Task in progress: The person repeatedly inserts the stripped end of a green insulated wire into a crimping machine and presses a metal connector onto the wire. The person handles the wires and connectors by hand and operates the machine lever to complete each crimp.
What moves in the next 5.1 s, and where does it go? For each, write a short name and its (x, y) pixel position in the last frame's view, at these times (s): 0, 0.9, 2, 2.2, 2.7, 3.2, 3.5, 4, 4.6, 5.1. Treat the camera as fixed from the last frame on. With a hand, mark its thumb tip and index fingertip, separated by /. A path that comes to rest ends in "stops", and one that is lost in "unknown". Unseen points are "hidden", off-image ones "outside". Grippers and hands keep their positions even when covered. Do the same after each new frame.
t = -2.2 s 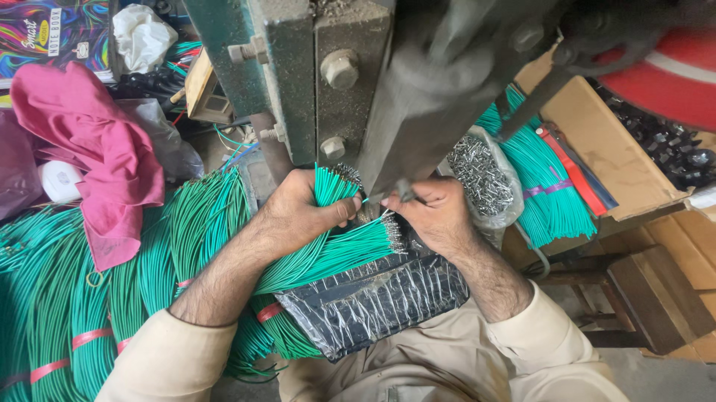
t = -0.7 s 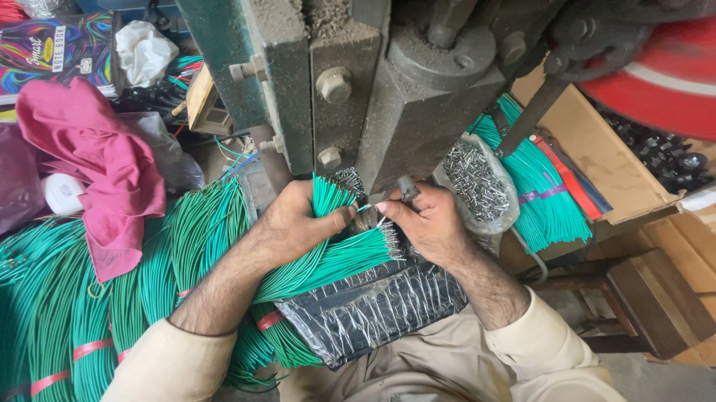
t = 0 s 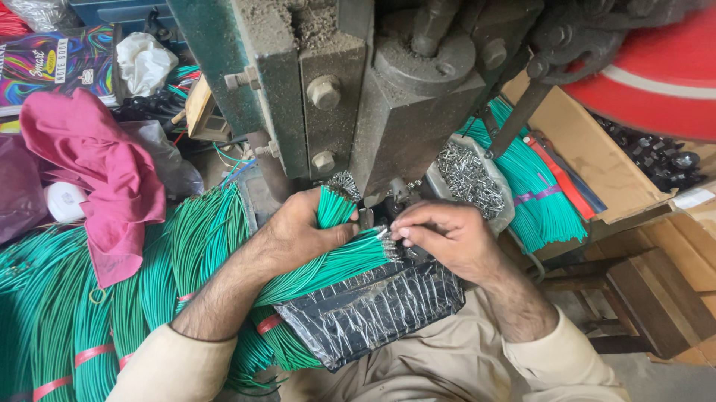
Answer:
left hand: (356, 231)/(352, 220) (351, 219)/(351, 217) (354, 225)/(351, 218) (353, 219)/(352, 219) (354, 218)/(350, 219) (349, 222)/(345, 225) (353, 221)/(350, 219) (351, 219)/(349, 220) (346, 219)/(347, 217) (352, 228)/(350, 222)
right hand: (404, 234)/(397, 227) (383, 210)/(384, 208) (426, 235)/(417, 224) (413, 208)/(409, 203) (383, 210)/(386, 211) (414, 240)/(407, 233) (426, 260)/(425, 253) (387, 208)/(388, 206) (379, 213)/(379, 212) (464, 201)/(456, 178)

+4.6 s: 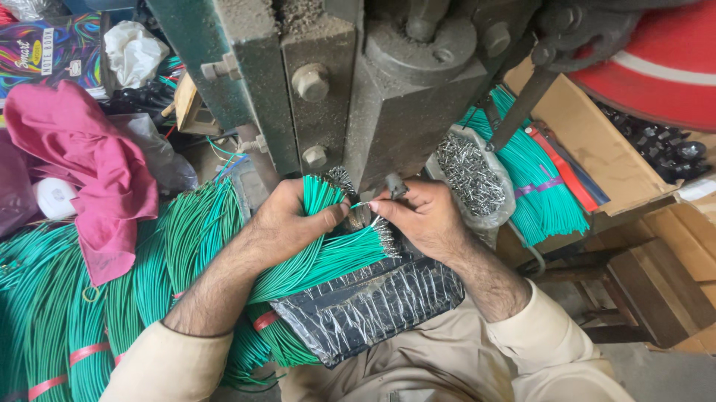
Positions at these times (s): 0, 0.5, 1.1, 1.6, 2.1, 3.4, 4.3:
handful of small metal connectors: hidden (464, 186) (452, 204) (415, 255) stops
right hand: (377, 207)/(378, 205) (464, 193)/(456, 170) (456, 201)/(450, 195) (435, 240)/(432, 236) (412, 209)/(408, 203) (386, 216)/(378, 205) (414, 201)/(407, 195)

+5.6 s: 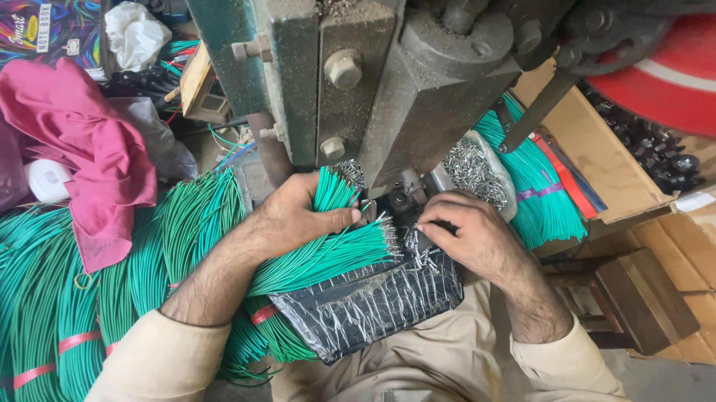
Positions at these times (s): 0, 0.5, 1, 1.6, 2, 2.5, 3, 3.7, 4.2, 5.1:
left hand: (356, 219)/(352, 212) (357, 226)/(358, 209) (349, 212)/(351, 208) (346, 211)/(350, 205) (350, 213)/(350, 211) (350, 208)/(349, 205) (348, 207)/(346, 204) (351, 214)/(348, 208) (349, 210)/(345, 210) (344, 207)/(336, 214)
right hand: (423, 227)/(423, 220) (418, 196)/(412, 193) (383, 199)/(383, 197) (380, 200)/(383, 199) (426, 228)/(418, 220) (390, 204)/(386, 200) (384, 202)/(382, 198) (407, 235)/(409, 223) (391, 203)/(388, 199) (382, 196)/(379, 189)

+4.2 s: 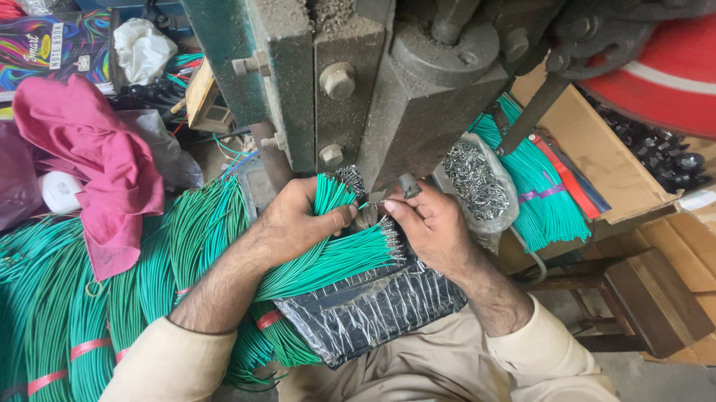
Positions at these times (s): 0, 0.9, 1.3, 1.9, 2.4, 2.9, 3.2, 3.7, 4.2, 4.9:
left hand: (351, 214)/(348, 215) (347, 212)/(339, 219) (344, 213)/(346, 210) (341, 213)/(343, 205) (338, 207)/(333, 201) (348, 213)/(348, 206) (349, 217)/(347, 209) (349, 211)/(347, 215) (350, 212)/(345, 213) (352, 219)/(349, 215)
right hand: (394, 207)/(391, 204) (384, 201)/(381, 194) (381, 201)/(384, 198) (379, 207)/(378, 199) (384, 229)/(380, 220) (421, 237)/(423, 226) (426, 209)/(421, 201) (381, 204)/(381, 203) (381, 206)/(381, 205) (417, 245)/(418, 238)

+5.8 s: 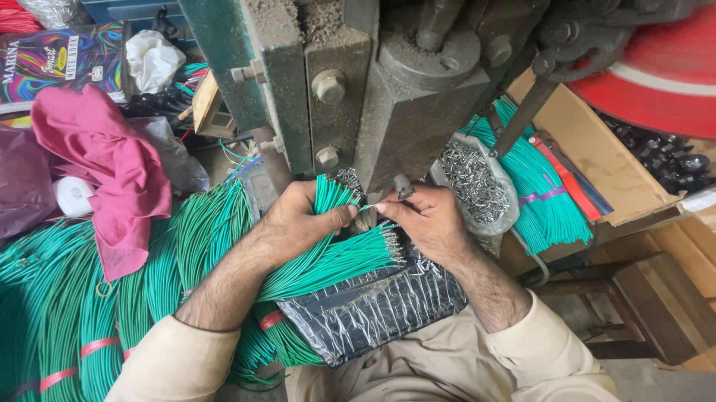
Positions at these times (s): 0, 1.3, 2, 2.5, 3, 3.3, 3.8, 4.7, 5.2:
right hand: (383, 209)/(383, 208) (427, 228)/(428, 223) (406, 208)/(396, 204) (386, 209)/(383, 208) (405, 224)/(398, 217) (420, 237)/(418, 232) (388, 206)/(386, 204) (422, 261)/(418, 250) (405, 207)/(396, 199)

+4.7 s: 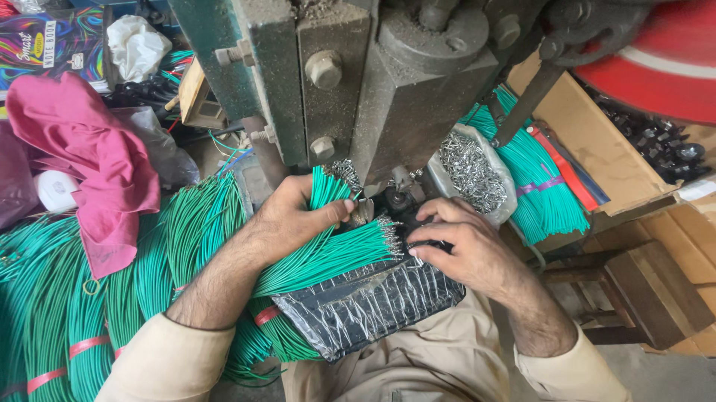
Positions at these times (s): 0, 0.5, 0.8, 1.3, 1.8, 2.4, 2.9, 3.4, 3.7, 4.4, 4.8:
right hand: (418, 253)/(415, 242) (402, 199)/(392, 191) (380, 200)/(380, 199) (378, 203)/(376, 200) (424, 229)/(420, 224) (387, 199)/(381, 195) (379, 201)/(380, 200) (433, 224)/(425, 214) (422, 212)/(419, 203) (384, 197)/(380, 198) (411, 226)/(404, 215)

